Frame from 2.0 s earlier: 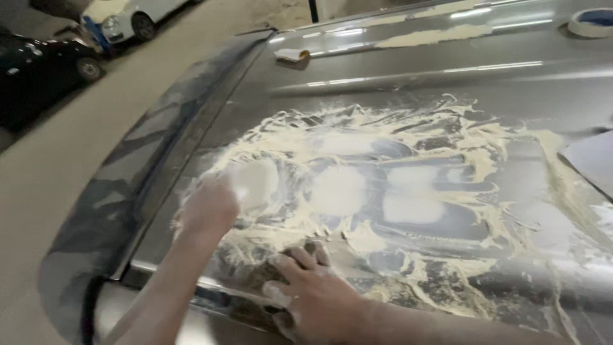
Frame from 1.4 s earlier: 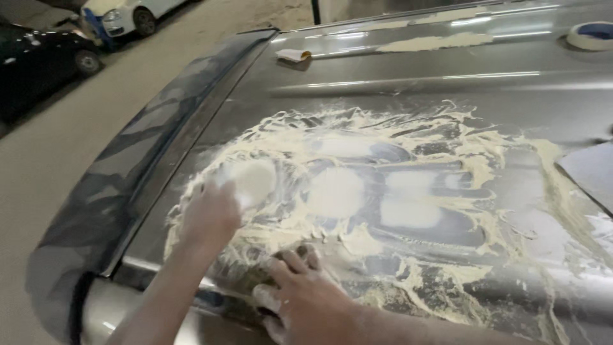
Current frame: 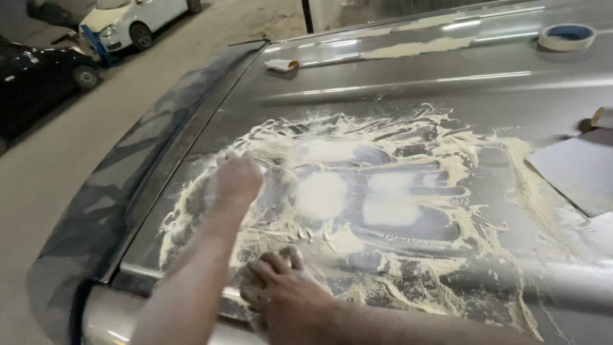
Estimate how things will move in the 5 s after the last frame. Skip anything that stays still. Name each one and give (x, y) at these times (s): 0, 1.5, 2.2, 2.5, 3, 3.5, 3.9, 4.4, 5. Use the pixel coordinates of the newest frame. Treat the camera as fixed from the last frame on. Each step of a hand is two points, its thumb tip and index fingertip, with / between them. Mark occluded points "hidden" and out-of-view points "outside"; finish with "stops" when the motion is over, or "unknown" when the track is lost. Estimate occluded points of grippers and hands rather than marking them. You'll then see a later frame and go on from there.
sanding block wrapped in white sandpaper: (241, 175) (204, 197) (184, 175) (188, 173) (258, 161) (271, 166) (268, 194) (270, 192) (279, 157)
left hand: (255, 167)/(249, 159) (208, 172)/(219, 174) (152, 167)/(164, 156) (157, 167)/(165, 156) (232, 153)/(230, 152) (258, 171)/(254, 170) (197, 150)/(201, 167) (196, 150)/(202, 159) (196, 147)/(202, 158)
right hand: (250, 320)/(236, 289) (266, 311)/(267, 281) (192, 245)/(217, 184) (249, 225)/(258, 178) (269, 191)/(285, 149) (262, 194)/(277, 146) (270, 219)/(263, 179) (264, 212)/(256, 180) (272, 176)/(275, 147)

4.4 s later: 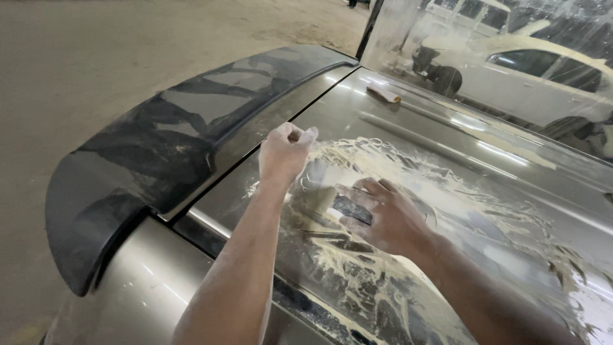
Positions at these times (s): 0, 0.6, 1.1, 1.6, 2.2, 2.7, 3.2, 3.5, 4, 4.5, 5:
sanding block wrapped in white sandpaper: (355, 208) (363, 177) (359, 182) (351, 171) (361, 228) (352, 211) (346, 180) (350, 202) (352, 215) stops
left hand: (312, 131)/(304, 141) (318, 129)/(310, 142) (320, 129)/(311, 141) (320, 131)/(313, 144) (324, 132)/(318, 145) (323, 137)/(315, 148) (325, 134)/(315, 146) (336, 143)/(326, 156) (338, 148)/(331, 159) (344, 153)/(337, 161) (333, 142)/(327, 154)
right hand: (342, 225)/(342, 189) (350, 192)/(360, 165) (345, 180)/(346, 161) (340, 184)/(351, 158) (339, 239)/(344, 214) (344, 207)/(339, 200) (334, 183)/(333, 173) (338, 198)/(338, 189) (344, 214)/(344, 208) (340, 219)/(339, 211) (339, 216)/(338, 213)

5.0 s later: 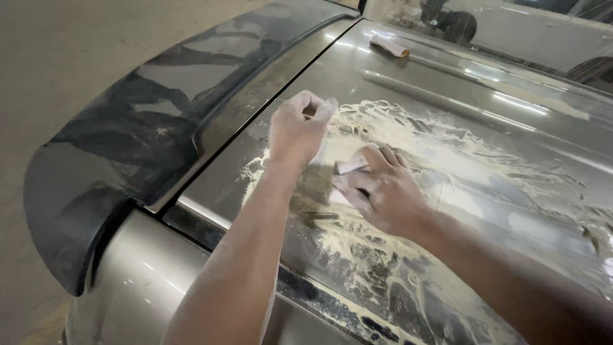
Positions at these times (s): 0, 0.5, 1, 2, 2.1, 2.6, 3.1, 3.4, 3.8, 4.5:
sanding block wrapped in white sandpaper: (355, 185) (356, 168) (353, 156) (349, 138) (356, 168) (365, 168) (374, 164) (375, 144) (373, 197) (349, 150)
left hand: (332, 104)/(327, 119) (329, 103)/(321, 117) (327, 104)/(321, 116) (328, 100)/(320, 115) (329, 105)/(323, 118) (330, 103)/(325, 118) (330, 106)/(325, 120) (338, 112)/(338, 123) (345, 110)/(339, 124) (343, 110)/(334, 119)
right hand: (344, 188)/(343, 184) (347, 173)/(350, 169) (343, 159)/(341, 148) (338, 141)/(342, 132) (346, 170)/(350, 168) (357, 171)/(358, 162) (365, 167)/(367, 162) (362, 146)/(367, 139) (358, 196)/(357, 187) (340, 164)/(359, 156)

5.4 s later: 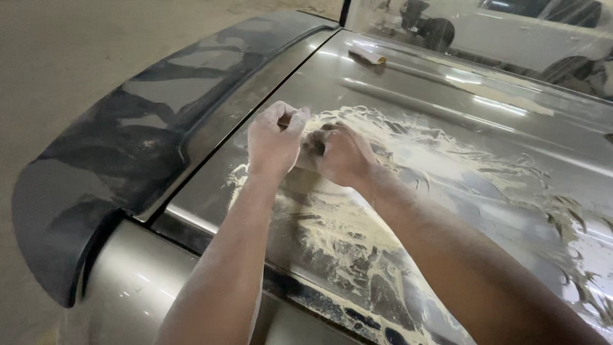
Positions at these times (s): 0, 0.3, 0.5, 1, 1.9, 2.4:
sanding block wrapped in white sandpaper: (323, 146) (324, 139) (321, 139) (333, 194) (331, 162) (332, 188)
right hand: (313, 151)/(312, 144) (308, 142)/(318, 146) (310, 138)/(324, 142) (323, 185)/(326, 180) (328, 156)/(325, 157) (331, 179)/(333, 175)

